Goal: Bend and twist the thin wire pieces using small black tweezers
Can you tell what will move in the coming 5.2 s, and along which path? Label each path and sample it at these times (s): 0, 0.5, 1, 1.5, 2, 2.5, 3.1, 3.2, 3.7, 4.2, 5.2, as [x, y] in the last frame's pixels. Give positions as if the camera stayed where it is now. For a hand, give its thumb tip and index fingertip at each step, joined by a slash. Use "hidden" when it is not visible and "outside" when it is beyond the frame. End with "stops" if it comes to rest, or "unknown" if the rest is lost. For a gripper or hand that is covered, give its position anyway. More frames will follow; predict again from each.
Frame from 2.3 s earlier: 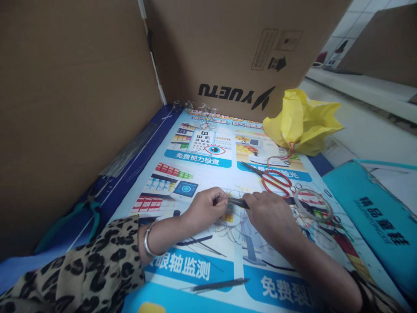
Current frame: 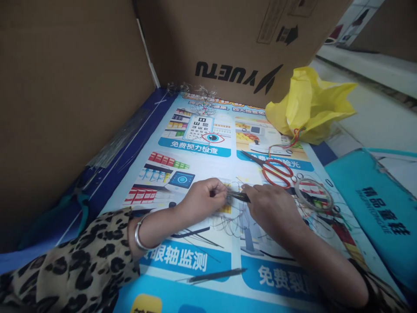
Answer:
black pliers with yellow handles: [244, 197] [243, 197] [245, 197] [244, 196] [244, 196] [242, 196] [245, 196] [245, 196] [243, 199] [245, 198] [249, 191]
right hand: [252, 196]/[245, 190] [252, 195]/[247, 193] [254, 197]/[244, 190] [252, 197]/[246, 193] [251, 198]/[247, 195] [253, 196]/[249, 195] [253, 196]/[246, 189] [253, 196]/[246, 189] [252, 198]/[244, 192] [251, 198]/[243, 193] [244, 190]/[240, 170]

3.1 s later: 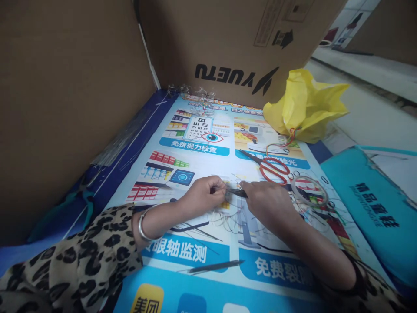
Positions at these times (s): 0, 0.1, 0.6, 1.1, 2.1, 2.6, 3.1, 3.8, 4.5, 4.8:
black pliers with yellow handles: [243, 193] [243, 193] [242, 195] [243, 195] [247, 187] [245, 193] [247, 191] [252, 190] [259, 188] [261, 181]
thin looped silver wire frame: [229, 202] [229, 202] [228, 202] [228, 202] [226, 199] [228, 201] [226, 199] [225, 192] [228, 193] [230, 196]
left hand: [222, 195]/[222, 196] [222, 195]/[222, 196] [223, 196]/[220, 197] [224, 195]/[221, 196] [223, 191]/[221, 195] [226, 195]/[222, 198] [226, 190]/[222, 193] [221, 179]/[218, 184] [224, 184]/[222, 186] [226, 188]/[223, 189]
right hand: [251, 193]/[244, 187] [251, 192]/[244, 186] [250, 194]/[242, 189] [249, 194]/[241, 190] [243, 187]/[238, 168] [243, 194]/[234, 187] [253, 186]/[247, 182] [238, 190]/[233, 188] [240, 194]/[232, 174] [242, 180]/[236, 178]

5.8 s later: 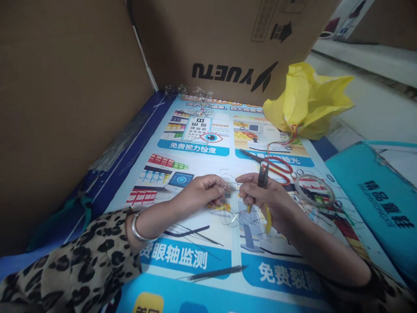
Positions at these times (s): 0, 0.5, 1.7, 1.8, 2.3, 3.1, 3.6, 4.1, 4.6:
black pliers with yellow handles: [263, 183] [264, 185] [264, 183] [263, 183] [263, 184] [261, 188] [256, 190] stops
thin looped silver wire frame: [229, 198] [228, 195] [232, 193] [232, 193] [232, 197] [228, 203] [225, 205] [225, 207] [228, 204]
left hand: [228, 189]/[228, 190] [226, 188]/[226, 187] [226, 185]/[223, 187] [227, 186]/[224, 188] [229, 193]/[227, 196] [226, 182]/[224, 190] [227, 182]/[227, 183] [225, 184]/[222, 184] [221, 183]/[222, 181]
right hand: [242, 186]/[239, 181] [242, 191]/[240, 181] [241, 185]/[244, 180] [241, 186]/[244, 179] [242, 186]/[243, 177] [240, 189]/[241, 187] [238, 193]/[237, 190] stops

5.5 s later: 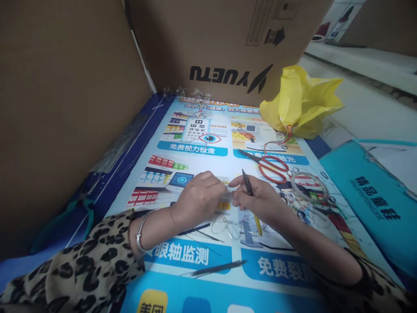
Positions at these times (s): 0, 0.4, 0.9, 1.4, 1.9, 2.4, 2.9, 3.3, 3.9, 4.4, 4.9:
black pliers with yellow handles: [250, 191] [251, 188] [250, 188] [258, 180] [258, 178] [251, 176] [263, 172] [247, 187] [239, 189] [238, 190] [233, 188]
thin looped silver wire frame: [227, 208] [226, 204] [226, 203] [225, 196] [223, 195] [221, 195] [218, 192] [218, 196] [219, 197] [218, 198] [218, 201]
left hand: [220, 191]/[223, 197] [221, 185]/[223, 186] [227, 185]/[229, 189] [221, 179]/[221, 184] [219, 177]/[217, 181] [217, 176]/[215, 176] [213, 173]/[210, 175] [213, 177]/[213, 180] [214, 180]/[214, 184] [214, 183]/[211, 185] [214, 186]/[214, 187]
right hand: [236, 193]/[232, 186] [234, 191]/[233, 190] [233, 191]/[232, 190] [243, 179]/[237, 182] [242, 175]/[242, 180] [243, 181]/[236, 176] [255, 176]/[242, 178] [239, 192]/[244, 186] [237, 193]/[246, 188] [236, 194]/[244, 191] [231, 191]/[240, 187]

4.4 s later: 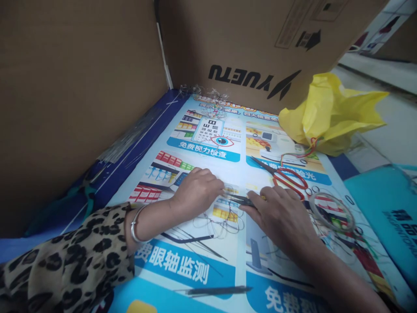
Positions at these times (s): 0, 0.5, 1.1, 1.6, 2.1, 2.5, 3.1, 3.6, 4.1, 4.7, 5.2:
black pliers with yellow handles: [248, 202] [243, 198] [240, 203] [241, 205] [249, 198] [246, 200] [242, 204] [241, 204] stops
thin looped silver wire frame: [225, 207] [226, 210] [225, 218] [224, 218] [226, 210] stops
left hand: [224, 190]/[219, 192] [223, 194]/[222, 195] [224, 199]/[225, 205] [224, 200]/[223, 207] [225, 193]/[226, 195] [220, 192]/[223, 194] [224, 193]/[226, 195] stops
right hand: [246, 206]/[255, 204] [241, 202]/[251, 199] [239, 208]/[251, 202] [239, 210]/[253, 207] [244, 202]/[256, 200] [243, 204]/[254, 203] [239, 208]/[250, 208] stops

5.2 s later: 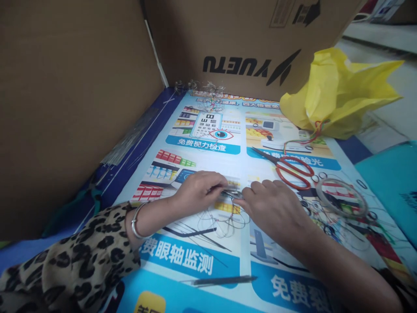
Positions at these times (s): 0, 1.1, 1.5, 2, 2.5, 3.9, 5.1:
black pliers with yellow handles: [239, 196] [245, 192] [247, 189] [244, 189] [245, 191] [244, 196] [250, 193]
thin looped silver wire frame: [226, 205] [224, 203] [218, 199] [213, 197] [208, 196] [226, 200] [223, 199]
left hand: [221, 187]/[227, 190] [221, 183]/[225, 184] [215, 178]/[217, 175] [207, 175]/[216, 171] [205, 174]/[206, 177] [219, 190]/[228, 182] [208, 175]/[214, 174]
right hand: [240, 199]/[251, 201] [238, 195]/[251, 196] [239, 191]/[250, 194] [238, 193]/[249, 193] [238, 194]/[249, 193] [242, 199]/[239, 181] [244, 197]/[239, 183]

